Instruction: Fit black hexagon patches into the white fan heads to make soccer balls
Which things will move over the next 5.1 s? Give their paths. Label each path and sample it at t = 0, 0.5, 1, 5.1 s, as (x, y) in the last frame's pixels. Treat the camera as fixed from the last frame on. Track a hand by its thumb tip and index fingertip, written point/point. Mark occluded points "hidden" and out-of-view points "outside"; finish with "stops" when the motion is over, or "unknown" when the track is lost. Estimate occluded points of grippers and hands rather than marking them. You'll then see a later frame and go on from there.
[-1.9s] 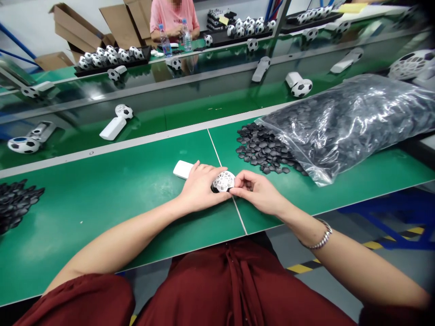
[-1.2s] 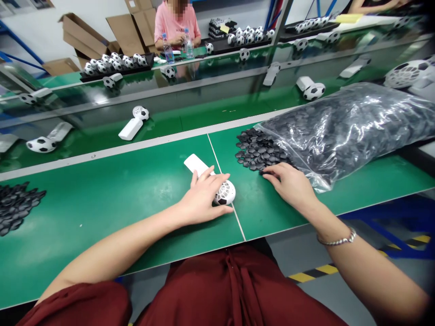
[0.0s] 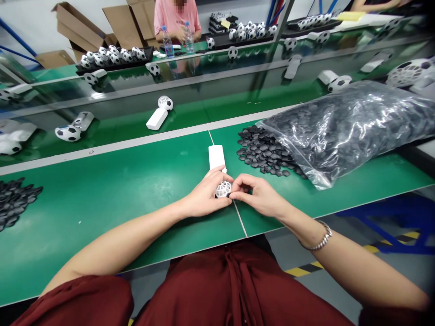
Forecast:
white soccer-ball handheld fan: (220, 172) (224, 175) (219, 176) (203, 83)
black hexagon patch: (229, 195) (228, 196) (212, 196) hidden
left hand: (230, 201)/(236, 186) (225, 200)/(234, 183) (219, 202)/(223, 179) (148, 155)/(143, 139)
right hand: (230, 194)/(234, 195) (263, 172)/(262, 170) (267, 168)/(261, 165) unknown

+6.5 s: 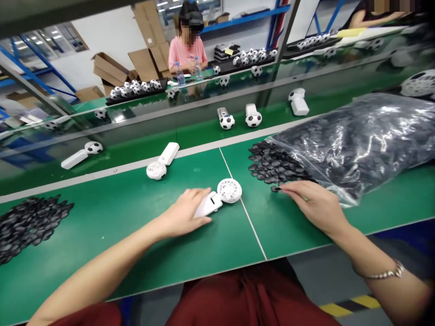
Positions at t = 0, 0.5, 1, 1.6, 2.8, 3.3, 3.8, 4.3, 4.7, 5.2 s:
white soccer-ball handheld fan: (217, 199) (229, 203) (228, 203) (232, 199) (221, 200) (221, 199) (225, 198) (233, 192) (231, 192) (229, 192)
black hexagon patch: (276, 189) (254, 199) (243, 203) (240, 205) (231, 208) (231, 210) (230, 209) hidden hidden hidden
black hexagon patch: hidden hidden hidden (276, 192) (252, 210) (247, 211) (246, 209) (225, 212) stops
black hexagon patch: hidden hidden hidden hidden hidden hidden (269, 187) (276, 189) (245, 209) (239, 211)
left hand: (210, 217)/(215, 188) (231, 210)/(238, 177) (243, 210)/(239, 182) (236, 209)/(235, 183) (250, 216)/(242, 189) (249, 214)/(245, 190) (250, 219)/(245, 190) (234, 220)/(246, 199) (240, 219)/(243, 193) (241, 217)/(243, 195)
right hand: (287, 191)/(280, 189) (260, 200)/(254, 199) (246, 206)/(244, 201) (273, 190)/(269, 188) (254, 209)/(252, 209) (247, 211)/(254, 207) (271, 187)/(270, 187) (281, 193)/(270, 193) (247, 211)/(247, 207) (240, 212)/(242, 209)

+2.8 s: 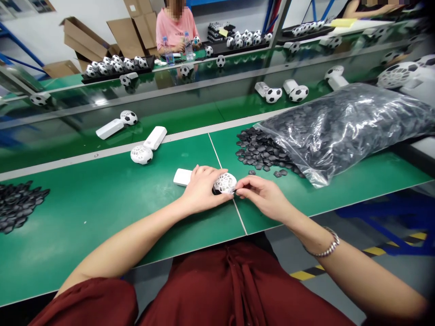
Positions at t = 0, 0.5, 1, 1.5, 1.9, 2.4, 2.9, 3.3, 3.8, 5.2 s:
white soccer-ball handheld fan: (206, 181) (206, 181) (208, 179) (216, 173) (216, 173) (214, 173) (217, 171) (220, 172) (218, 175) (175, 109)
black hexagon patch: (235, 191) (230, 192) (230, 191) (210, 194) (211, 194) (211, 194) hidden hidden hidden hidden
black hexagon patch: hidden hidden (253, 172) (259, 173) (229, 191) (223, 193) (223, 191) (221, 192) (200, 189) hidden
black hexagon patch: hidden hidden hidden hidden hidden hidden hidden (258, 164) (235, 182) hidden
left hand: (233, 197)/(228, 173) (233, 196)/(230, 174) (233, 199)/(230, 174) (218, 201)/(231, 181) (224, 200)/(228, 176) (225, 198)/(228, 178) (223, 195)/(230, 180) (226, 199)/(229, 182) (204, 195)/(214, 173) (178, 119)/(169, 108)
right hand: (237, 190)/(236, 191) (230, 192)/(238, 189) (255, 171)/(254, 171) (263, 176)/(254, 177) (230, 192)/(230, 189) (224, 193)/(226, 190) (221, 192)/(228, 190) (258, 167)/(258, 166) (238, 182)/(238, 184) (271, 174)/(272, 166)

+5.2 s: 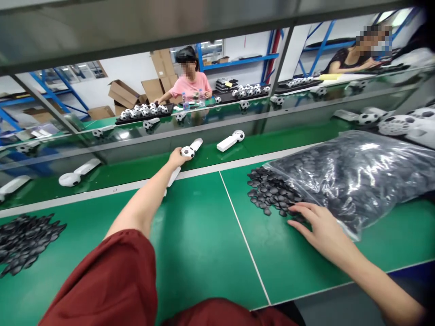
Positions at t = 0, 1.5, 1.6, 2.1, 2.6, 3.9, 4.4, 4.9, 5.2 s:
white soccer-ball handheld fan: (173, 177) (231, 246) (232, 246) (233, 248) (234, 246) (224, 228) (221, 227) (224, 228) (227, 229)
white soccer-ball handheld fan: (191, 149) (303, 159) stops
black hexagon patch: hidden (253, 249) (251, 247) (250, 243) (249, 242) (229, 238) stops
left hand: (193, 158)/(186, 148) (252, 252)/(243, 219) (253, 251)/(242, 216) (254, 252)/(246, 220) (253, 250)/(245, 219) (234, 246)/(244, 212) (248, 246)/(243, 216) (249, 246)/(243, 218) (249, 255)/(246, 218)
right hand: (290, 221)/(289, 210) (258, 247)/(255, 248) (255, 248)/(253, 249) (250, 247)/(254, 228) (253, 244)/(248, 219) (255, 242)/(252, 245) (247, 242)/(252, 236) (245, 243)/(251, 231) (265, 213)/(267, 211)

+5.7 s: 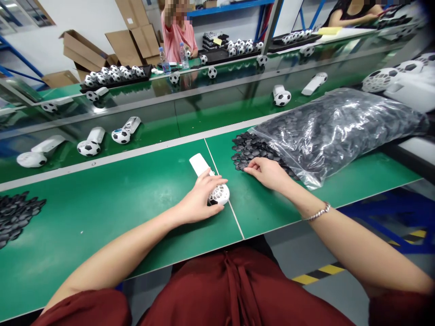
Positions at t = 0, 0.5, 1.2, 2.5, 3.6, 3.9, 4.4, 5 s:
white soccer-ball handheld fan: (210, 180) (202, 178) (201, 182) (204, 191) (194, 189) (195, 186) (174, 145) (153, 105)
white soccer-ball handheld fan: (41, 152) (41, 152) (41, 152) (41, 152) (41, 152) (41, 152) (41, 152) (120, 114)
black hexagon patch: (213, 202) (198, 198) hidden hidden hidden hidden hidden hidden
black hexagon patch: (245, 168) (237, 174) (217, 199) (195, 199) hidden hidden hidden hidden
black hexagon patch: hidden hidden hidden (225, 193) (205, 195) (207, 196) hidden hidden
left hand: (221, 207)/(227, 182) (210, 205)/(221, 186) (220, 207)/(223, 181) (198, 205)/(211, 185) (210, 203)/(211, 184) (207, 201)/(211, 185) (155, 144)/(156, 129) (142, 147)/(145, 136)
right hand: (245, 170)/(249, 171) (239, 176)/(236, 174) (219, 198)/(219, 199) (229, 198)/(228, 201) (210, 198)/(209, 200) (207, 195)/(208, 188) (203, 162)/(204, 153) (181, 136)/(179, 124)

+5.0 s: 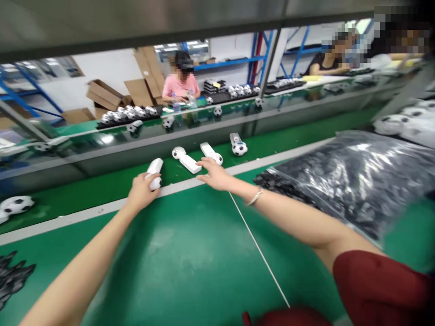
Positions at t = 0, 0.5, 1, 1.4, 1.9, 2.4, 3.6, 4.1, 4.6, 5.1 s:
white soccer-ball handheld fan: (186, 160) (301, 170) stops
white soccer-ball handheld fan: (154, 174) (221, 252) (302, 318) outside (292, 312) (295, 305) (291, 283) (277, 286) (269, 285) (277, 279)
black hexagon patch: hidden (298, 233) (291, 241) (274, 271) (269, 264) (271, 265) (244, 255) stops
black hexagon patch: hidden hidden hidden hidden hidden hidden (295, 245) (268, 272) (265, 267) (264, 262)
left hand: (159, 190)/(161, 177) (200, 257)/(214, 229) (266, 272)/(247, 230) (274, 277)/(260, 227) (273, 273)/(261, 233) (275, 276)/(262, 235) (235, 245)/(261, 232) (273, 283)/(260, 229) (267, 274)/(260, 233) (271, 277)/(261, 235)
right hand: (201, 179)/(199, 166) (300, 237)/(295, 230) (294, 243)/(288, 243) (278, 270)/(277, 273) (274, 267)/(278, 253) (276, 269)/(271, 245) (296, 246)/(295, 246) (276, 274)/(266, 280) (269, 266)/(263, 246) (300, 224)/(304, 223)

